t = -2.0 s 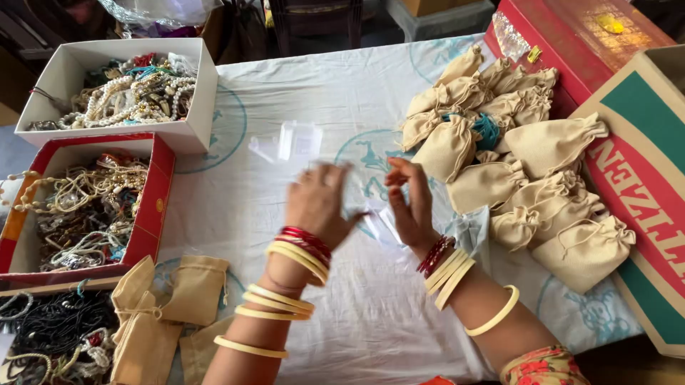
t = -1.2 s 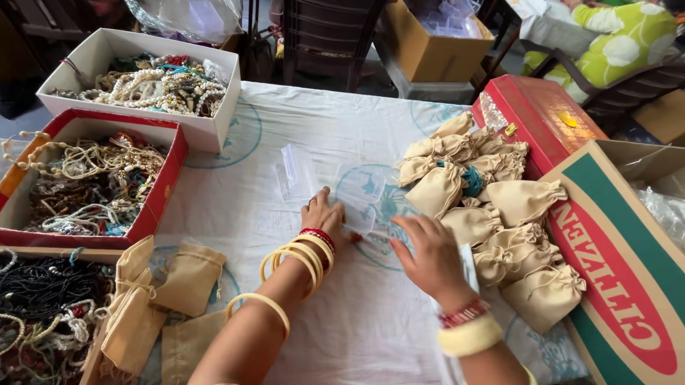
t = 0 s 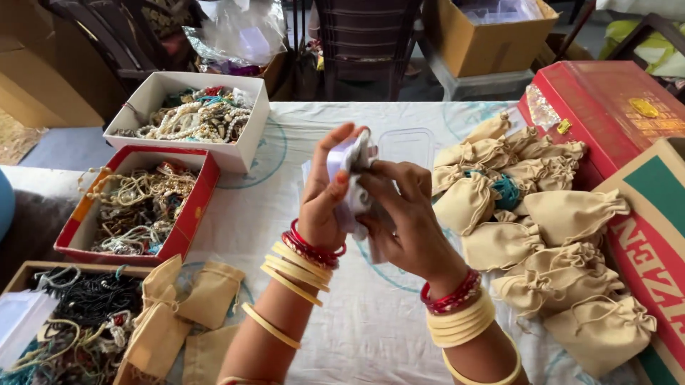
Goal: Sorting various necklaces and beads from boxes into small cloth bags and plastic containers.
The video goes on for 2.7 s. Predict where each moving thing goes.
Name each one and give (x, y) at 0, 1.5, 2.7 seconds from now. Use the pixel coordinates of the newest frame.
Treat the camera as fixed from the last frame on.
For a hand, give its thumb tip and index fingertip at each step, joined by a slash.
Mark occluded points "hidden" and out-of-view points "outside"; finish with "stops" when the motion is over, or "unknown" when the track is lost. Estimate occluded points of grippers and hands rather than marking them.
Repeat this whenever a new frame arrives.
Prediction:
clear hinged plastic box: (348, 176) (373, 184) (360, 182)
pale grey wiping cloth: (364, 192) (394, 262) (374, 226)
left hand: (343, 173)/(347, 127) (388, 200)/(385, 158) (369, 195)/(365, 160)
right hand: (367, 217)/(359, 176) (372, 232)/(379, 232) (368, 223)/(371, 207)

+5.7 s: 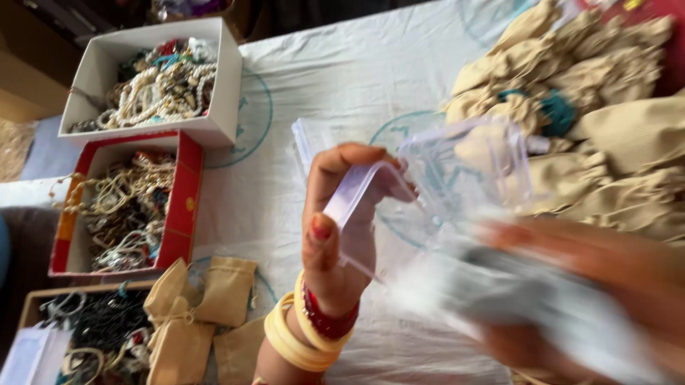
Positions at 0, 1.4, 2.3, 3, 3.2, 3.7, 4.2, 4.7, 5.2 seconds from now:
clear hinged plastic box: (412, 187) (384, 178) (383, 202) (395, 238) (405, 250) (421, 260) (413, 234) (418, 242) (415, 246)
pale grey wiping cloth: hidden (398, 239) (420, 297) (493, 306) (425, 251) (434, 242) (459, 235) (460, 231) (490, 269)
left hand: (322, 225)/(371, 157) (396, 204)/(380, 131) (384, 201)/(388, 154) (335, 202)/(373, 203) (362, 213)/(381, 212) (440, 292)/(414, 233) (421, 269)/(377, 202) (422, 282)/(384, 204) (414, 281)/(367, 203)

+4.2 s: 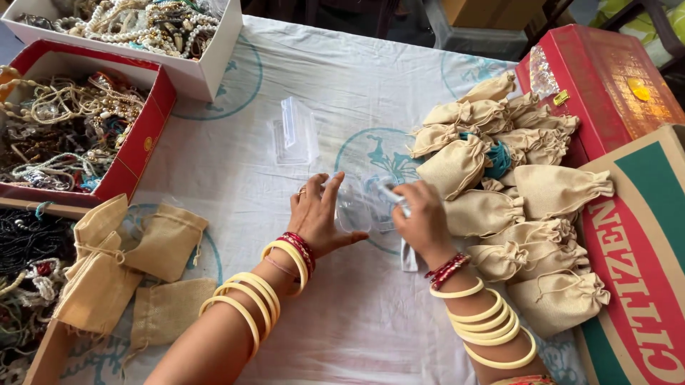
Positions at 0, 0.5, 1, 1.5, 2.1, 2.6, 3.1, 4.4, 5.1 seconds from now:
clear hinged plastic box: (364, 205) (367, 212) (363, 216) (369, 218) (370, 217) (368, 215) (373, 215) (352, 196) (348, 217)
pale grey wiping cloth: (400, 214) (400, 214) (417, 247) (396, 227) (396, 223) (391, 215) (407, 237) (433, 192) (381, 220)
left hand: (364, 238)/(338, 171) (362, 248)/(346, 174) (356, 247)/(330, 170) (365, 253)/(341, 175) (364, 254)/(342, 177) (363, 256)/(344, 176) (363, 253)/(344, 175) (366, 224)/(366, 221) (381, 248)/(371, 232)
right hand: (401, 203)/(398, 193) (394, 204)/(390, 192) (399, 231)/(390, 225) (388, 221)/(380, 210) (395, 224)/(380, 215) (386, 210)/(379, 199) (411, 241)/(400, 240) (442, 181)/(444, 169) (367, 222)/(357, 198)

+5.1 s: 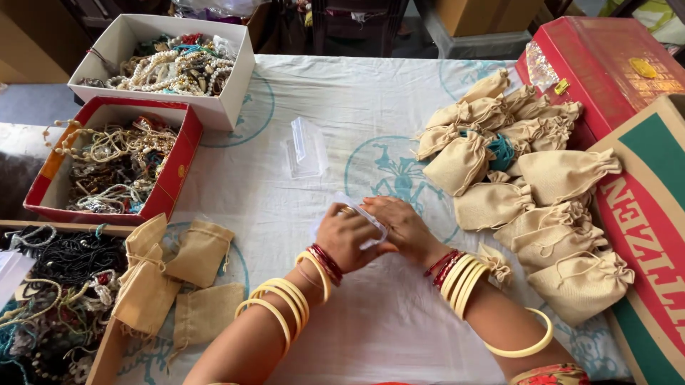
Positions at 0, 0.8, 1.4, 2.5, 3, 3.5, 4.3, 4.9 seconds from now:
clear hinged plastic box: (355, 221) (350, 245) (384, 241) (381, 235) stops
pale grey wiping cloth: (387, 222) (368, 236) (408, 242) (402, 263) (386, 261) (385, 243) (392, 244) (391, 240)
left hand: (389, 248)/(378, 235) (344, 212)/(338, 208) (392, 257)/(363, 199) (391, 269)/(365, 190) (389, 273)/(362, 188) (389, 270)/(362, 189) (386, 270)/(365, 187) (387, 270)/(371, 191)
right hand: (373, 224)/(363, 205) (361, 255)/(355, 231) (407, 227)/(394, 215) (409, 259)/(390, 251) (398, 254)/(380, 245) (390, 232)/(377, 225) (393, 244)/(384, 238) (399, 241)/(388, 234)

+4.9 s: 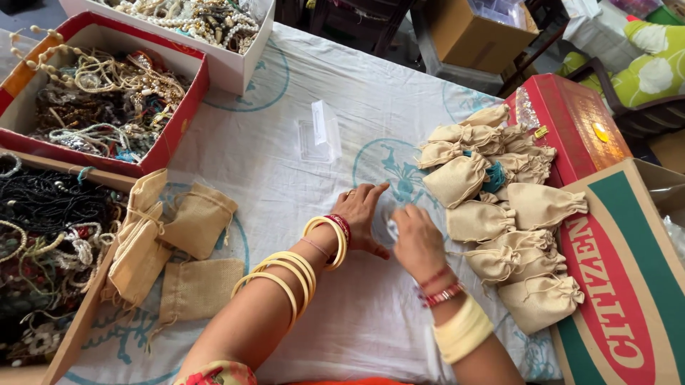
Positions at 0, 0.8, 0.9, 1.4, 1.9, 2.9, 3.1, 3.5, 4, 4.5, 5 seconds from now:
clear hinged plastic box: (383, 222) (378, 220) (379, 217) (380, 216) (378, 218) (379, 220) (382, 214) (389, 220) (388, 211) (376, 213) (368, 212)
pale grey wiping cloth: (394, 231) (382, 227) (379, 239) (384, 237) (389, 223) (387, 210) (393, 230) (403, 218) (416, 203) (391, 208) (377, 210)
left hand: (385, 258)/(384, 181) (381, 254)/(381, 179) (379, 255)/(381, 178) (379, 255)/(382, 178) (382, 258)/(381, 176) (382, 257)/(382, 179) (381, 255)/(382, 178) (382, 254)/(384, 179) (370, 203)/(374, 184) (374, 236)/(367, 184) (368, 230)/(362, 172)
right hand: (402, 233)/(393, 225) (391, 222)/(383, 211) (388, 240)/(380, 227) (392, 231)/(382, 222) (394, 223)/(386, 211) (392, 208)/(384, 202) (400, 219)/(392, 210) (401, 206)/(398, 201) (423, 194)/(421, 188) (398, 206)/(400, 195) (385, 210)/(383, 194)

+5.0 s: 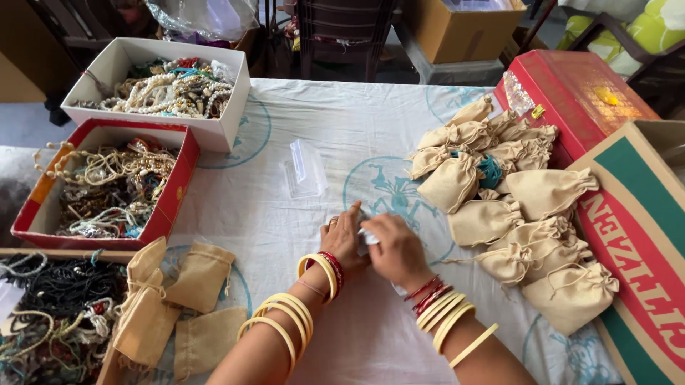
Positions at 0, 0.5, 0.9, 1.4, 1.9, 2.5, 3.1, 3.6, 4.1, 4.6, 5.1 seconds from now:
clear hinged plastic box: (367, 237) (379, 230) (370, 232) (367, 232) (369, 233) (370, 234) (377, 230) (366, 230) (375, 234) (380, 227) (372, 229)
pale grey wiping cloth: (370, 235) (361, 240) (364, 240) (365, 236) (386, 222) (388, 220) (407, 220) (374, 218) (384, 229) (403, 221) (376, 213)
left hand: (371, 256)/(353, 200) (366, 252)/(350, 198) (367, 256)/(350, 198) (364, 256)/(352, 200) (370, 258)/(351, 197) (369, 258)/(347, 198) (372, 260)/(350, 200) (367, 252)/(347, 198) (376, 258)/(362, 208) (379, 252)/(363, 214) (383, 255)/(356, 197)
right hand: (378, 233)/(373, 218) (369, 244)/(361, 227) (372, 234)/(368, 221) (371, 232)/(367, 216) (382, 220)/(382, 212) (386, 216)/(380, 206) (401, 209)/(401, 198) (374, 217)/(373, 203) (380, 216)/(380, 201) (399, 199)/(394, 188) (378, 211)/(376, 194)

